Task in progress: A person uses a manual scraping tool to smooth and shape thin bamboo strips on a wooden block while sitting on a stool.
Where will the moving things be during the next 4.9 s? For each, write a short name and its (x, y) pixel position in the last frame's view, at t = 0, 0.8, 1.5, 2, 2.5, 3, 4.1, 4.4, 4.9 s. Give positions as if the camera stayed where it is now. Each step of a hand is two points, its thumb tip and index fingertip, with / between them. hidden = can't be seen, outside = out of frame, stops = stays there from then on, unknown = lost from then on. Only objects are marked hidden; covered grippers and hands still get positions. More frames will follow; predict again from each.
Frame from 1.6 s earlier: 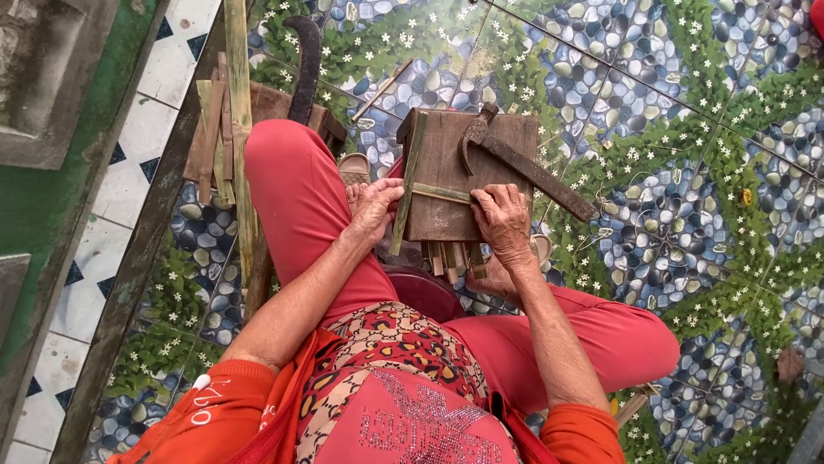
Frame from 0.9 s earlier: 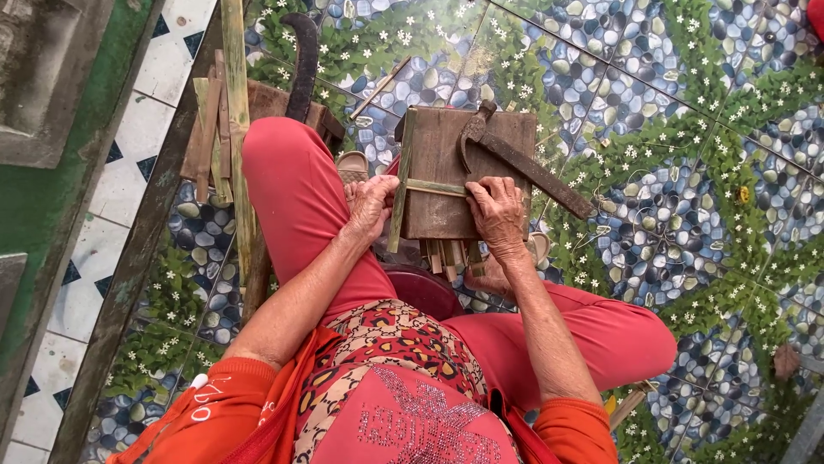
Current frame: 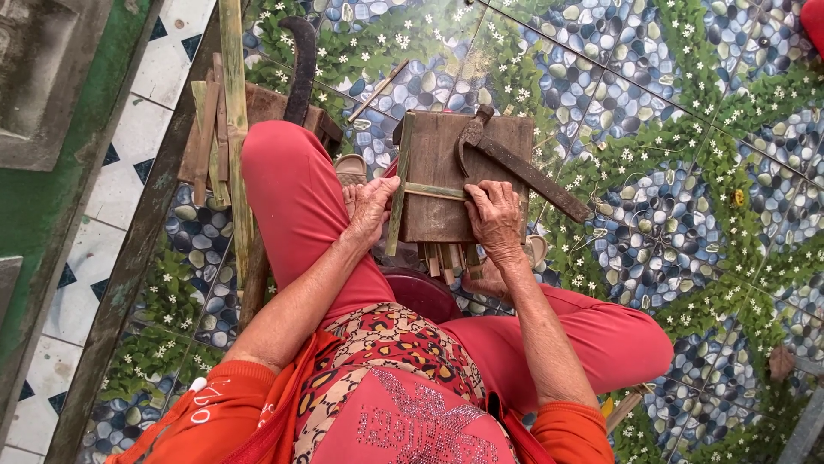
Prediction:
pale green bamboo strip: hidden hidden hidden hidden hidden hidden (493, 284) (509, 301) (434, 185)
right hand: (467, 201)/(468, 187) (461, 263)/(464, 257) (473, 262)/(483, 262) (479, 261)/(488, 263) (481, 257)/(486, 261) (470, 257)/(514, 253) (497, 314)/(501, 319) (547, 365)/(545, 366) (435, 244)/(437, 243)

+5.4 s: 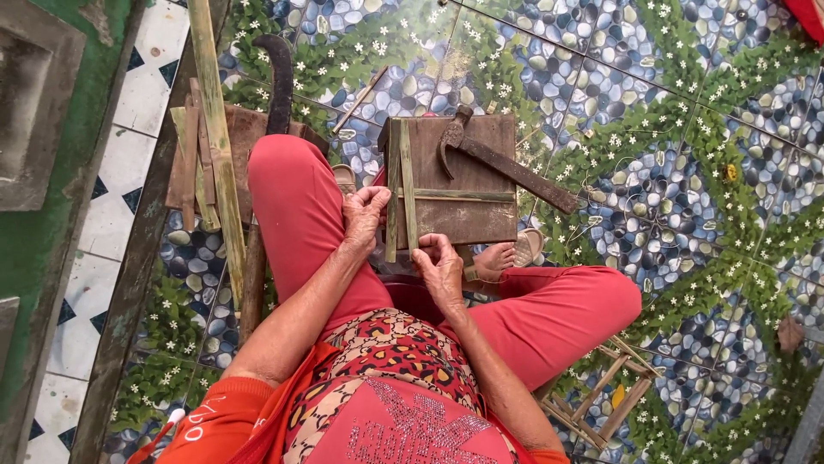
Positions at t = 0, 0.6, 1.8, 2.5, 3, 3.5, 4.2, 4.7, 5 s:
left hand: (388, 189)/(387, 190) (388, 190)/(388, 191) (390, 188)/(390, 190) (389, 188)/(389, 188) (391, 197)/(390, 192) (404, 204)/(391, 194) stops

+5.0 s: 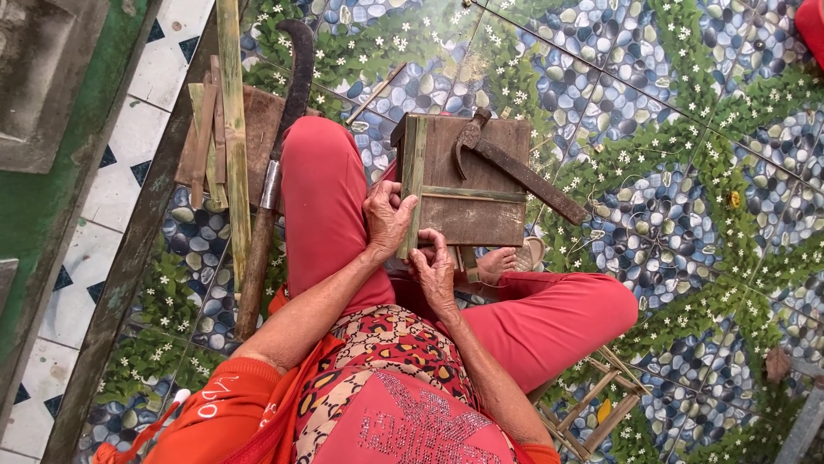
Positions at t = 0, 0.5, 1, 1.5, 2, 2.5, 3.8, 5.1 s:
left hand: (416, 199)/(402, 189) (415, 198)/(403, 190) (414, 198)/(402, 189) (379, 229)/(382, 214) (272, 193)/(261, 185) (252, 130)/(254, 130) (256, 131)/(261, 138) (429, 231)/(433, 234)
right hand: (414, 249)/(420, 233) (416, 253)/(421, 237) (434, 245)/(436, 234) (437, 246)/(436, 237) (442, 250)/(440, 242) (455, 251)/(453, 244) (461, 249)/(459, 243) (436, 229)/(437, 226)

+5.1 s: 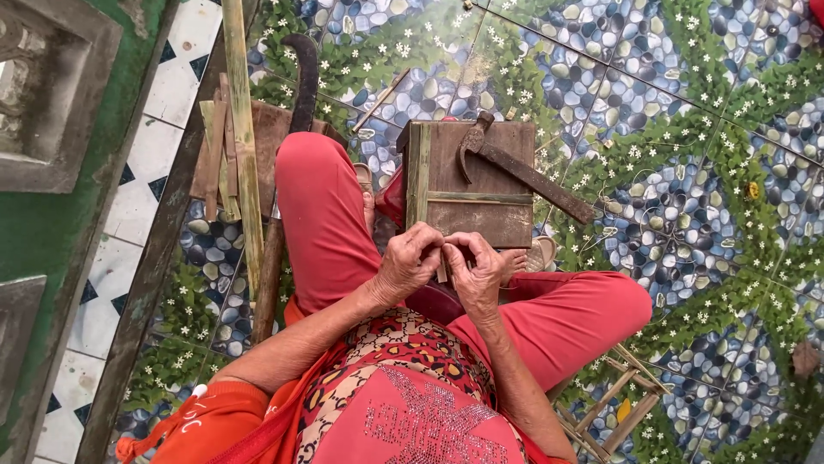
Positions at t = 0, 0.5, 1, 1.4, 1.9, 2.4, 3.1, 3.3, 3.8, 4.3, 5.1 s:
left hand: (438, 243)/(442, 246) (399, 212)/(400, 203) (390, 203)/(397, 197) (390, 202)/(398, 198) (392, 202)/(400, 198) (397, 201)/(403, 198) (416, 201)/(415, 192) (419, 199)/(419, 195) stops
right hand: (444, 241)/(445, 238) (429, 193)/(430, 192) (427, 192)/(427, 191) (426, 191)/(427, 191) (426, 191)/(427, 192) (428, 193)/(429, 193) (421, 196)/(424, 199) (420, 195)/(424, 198) (420, 194)/(423, 199) (426, 196)/(424, 195) (427, 199)/(426, 195)

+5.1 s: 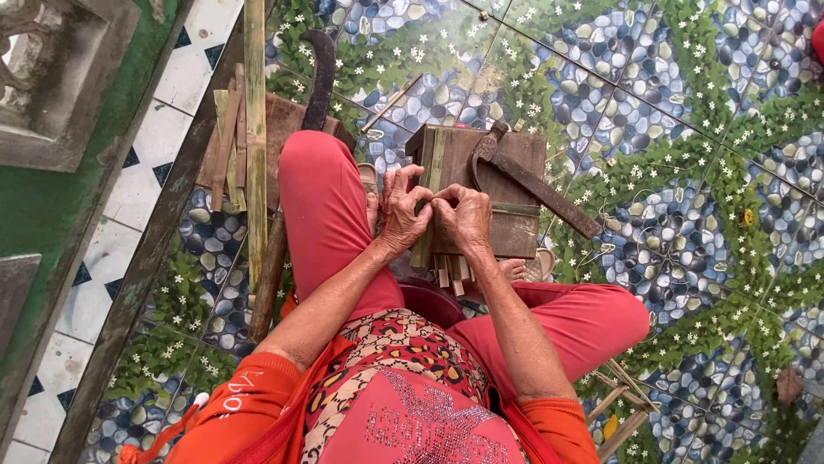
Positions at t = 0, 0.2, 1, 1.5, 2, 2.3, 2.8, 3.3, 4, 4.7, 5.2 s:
left hand: (431, 203)/(429, 202) (432, 202)/(429, 202) (432, 202)/(427, 203) (432, 201)/(428, 203) (432, 201)/(428, 203) (433, 200)/(430, 203) (433, 201)/(430, 203) (432, 201)/(430, 202) (434, 202)/(431, 203) (433, 201)/(429, 201) (410, 180)/(407, 180)
right hand: (435, 202)/(435, 198) (437, 201)/(435, 198) (437, 203)/(437, 201) (437, 202)/(437, 202) (438, 203)/(439, 201) (507, 176)/(510, 164) (516, 189)/(530, 169) stops

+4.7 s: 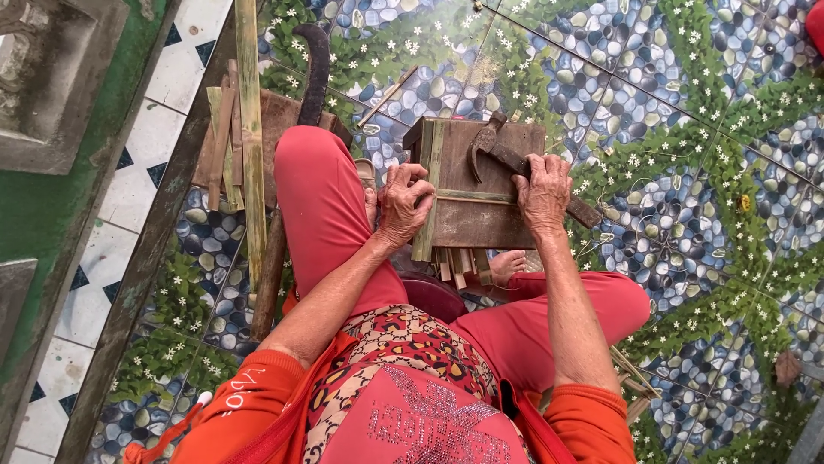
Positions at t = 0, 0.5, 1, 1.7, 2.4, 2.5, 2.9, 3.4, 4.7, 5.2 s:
left hand: (432, 194)/(429, 194) (408, 173)/(406, 173) (406, 178)/(401, 179) (412, 183)/(408, 183) stops
right hand: (514, 178)/(528, 160) (515, 178)/(528, 160) (518, 171)/(522, 158) (446, 213)/(440, 193) (446, 210)/(440, 193) (447, 212)/(441, 195) (462, 222)/(457, 210) (430, 260)/(426, 259) (417, 254)/(413, 258) (415, 258)/(412, 260)

